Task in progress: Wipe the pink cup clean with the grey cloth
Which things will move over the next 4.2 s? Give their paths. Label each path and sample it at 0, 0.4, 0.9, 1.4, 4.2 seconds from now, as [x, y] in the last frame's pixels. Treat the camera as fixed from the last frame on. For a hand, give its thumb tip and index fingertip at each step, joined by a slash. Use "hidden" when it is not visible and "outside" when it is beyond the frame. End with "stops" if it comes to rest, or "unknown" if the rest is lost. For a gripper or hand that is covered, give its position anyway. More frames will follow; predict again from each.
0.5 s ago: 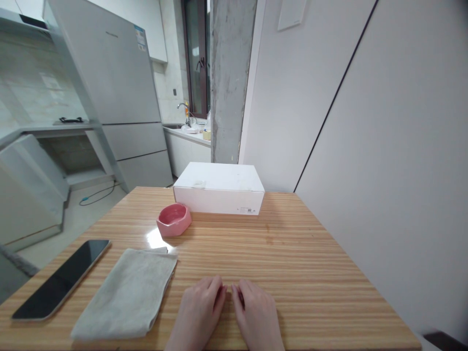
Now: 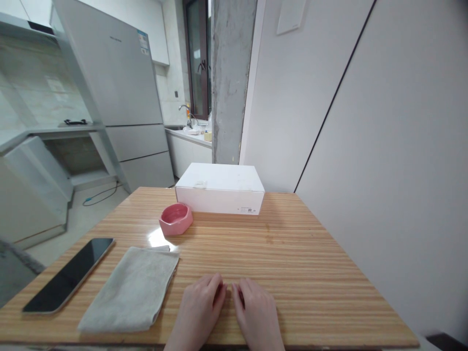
grey cloth: [135, 289] [135, 289] [135, 289] [135, 289] [163, 275]

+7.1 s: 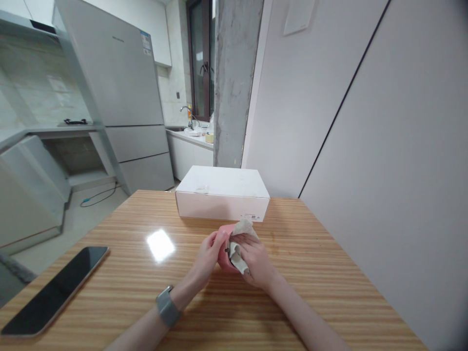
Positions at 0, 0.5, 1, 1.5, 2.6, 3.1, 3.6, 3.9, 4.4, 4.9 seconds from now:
pink faceted cup: [227, 248] [230, 248] [219, 265] [236, 243] [238, 247] [222, 271] [238, 246] [228, 251] [231, 250] [222, 260]
grey cloth: [241, 244] [247, 247] [236, 265] [253, 246] [256, 250] [241, 268] [256, 246] [245, 257] [249, 247] [239, 265]
right hand: [237, 268]/[224, 249] [236, 268]/[227, 251] [230, 282]/[220, 267] [244, 266]/[236, 252] [247, 270]/[239, 253] [234, 286]/[227, 277] [250, 262]/[241, 254] [236, 275]/[229, 259] [243, 267]/[235, 255] [232, 280]/[225, 270]

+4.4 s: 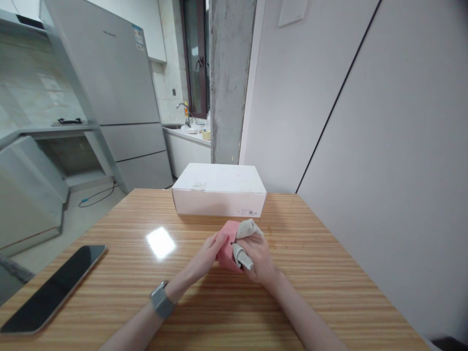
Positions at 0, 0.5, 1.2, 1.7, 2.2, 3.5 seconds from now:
pink faceted cup: [227, 245] [218, 255] [230, 245] [224, 253] [224, 250] [229, 245]
grey cloth: [245, 242] [236, 260] [247, 249] [244, 256] [241, 253] [244, 245]
right hand: [239, 261]/[231, 250] [228, 274]/[221, 264] [238, 267]/[230, 251] [234, 278]/[226, 261] [233, 272]/[229, 263] [238, 260]/[232, 250]

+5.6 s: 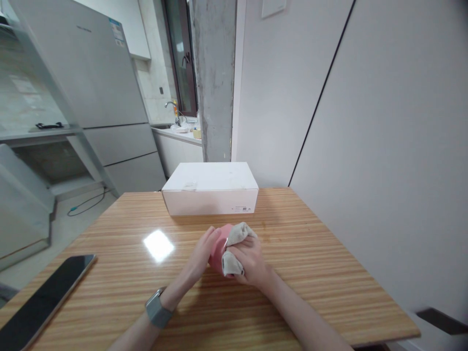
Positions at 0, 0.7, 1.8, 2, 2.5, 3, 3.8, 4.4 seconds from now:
pink faceted cup: [220, 248] [218, 238] [225, 236] [230, 244] [228, 240] [230, 247] [229, 238] [225, 235]
grey cloth: [235, 247] [245, 220] [241, 230] [245, 229] [242, 225] [243, 225] [245, 226] [240, 226]
left hand: [220, 229]/[226, 235] [203, 217]/[220, 222] [212, 222]/[224, 218] [213, 225]/[230, 233] [215, 228]/[226, 231] [214, 227]/[228, 232] [215, 227]/[225, 231] [211, 224]/[218, 229]
right hand: [227, 270]/[225, 262] [256, 208]/[241, 211] [243, 225]/[233, 224] stops

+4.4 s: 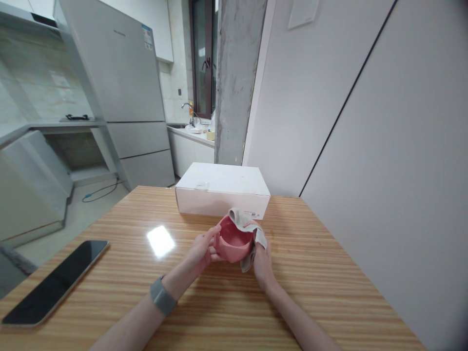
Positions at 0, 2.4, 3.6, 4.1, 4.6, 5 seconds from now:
pink faceted cup: [235, 239] [241, 247] [232, 229] [228, 232] [226, 234] [231, 238]
grey cloth: [251, 232] hidden [245, 252] [244, 253] [242, 253] [250, 245]
left hand: [221, 226]/[227, 232] [237, 245]/[239, 235] [235, 250]/[220, 211] [232, 247]/[227, 214] [235, 251]/[227, 212] [233, 261]/[229, 213]

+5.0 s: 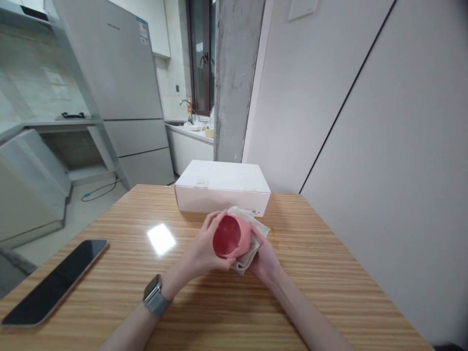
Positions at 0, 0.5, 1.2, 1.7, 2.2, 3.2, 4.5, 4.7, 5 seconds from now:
pink faceted cup: [231, 236] [234, 232] [233, 236] [252, 244] [299, 235] stops
grey cloth: [251, 243] [255, 232] [296, 253] [333, 309] [345, 309] stops
left hand: [233, 258]/[229, 211] [241, 250]/[217, 208] [238, 253]/[225, 216] [258, 259]/[243, 221] [310, 250]/[290, 214] [294, 252]/[295, 240] [224, 288]/[223, 298] stops
right hand: [249, 225]/[237, 222] [256, 223]/[243, 218] [309, 238]/[291, 235] [337, 289]/[323, 268] [352, 297]/[343, 259] [322, 274]/[313, 266] [236, 289]/[238, 305] stops

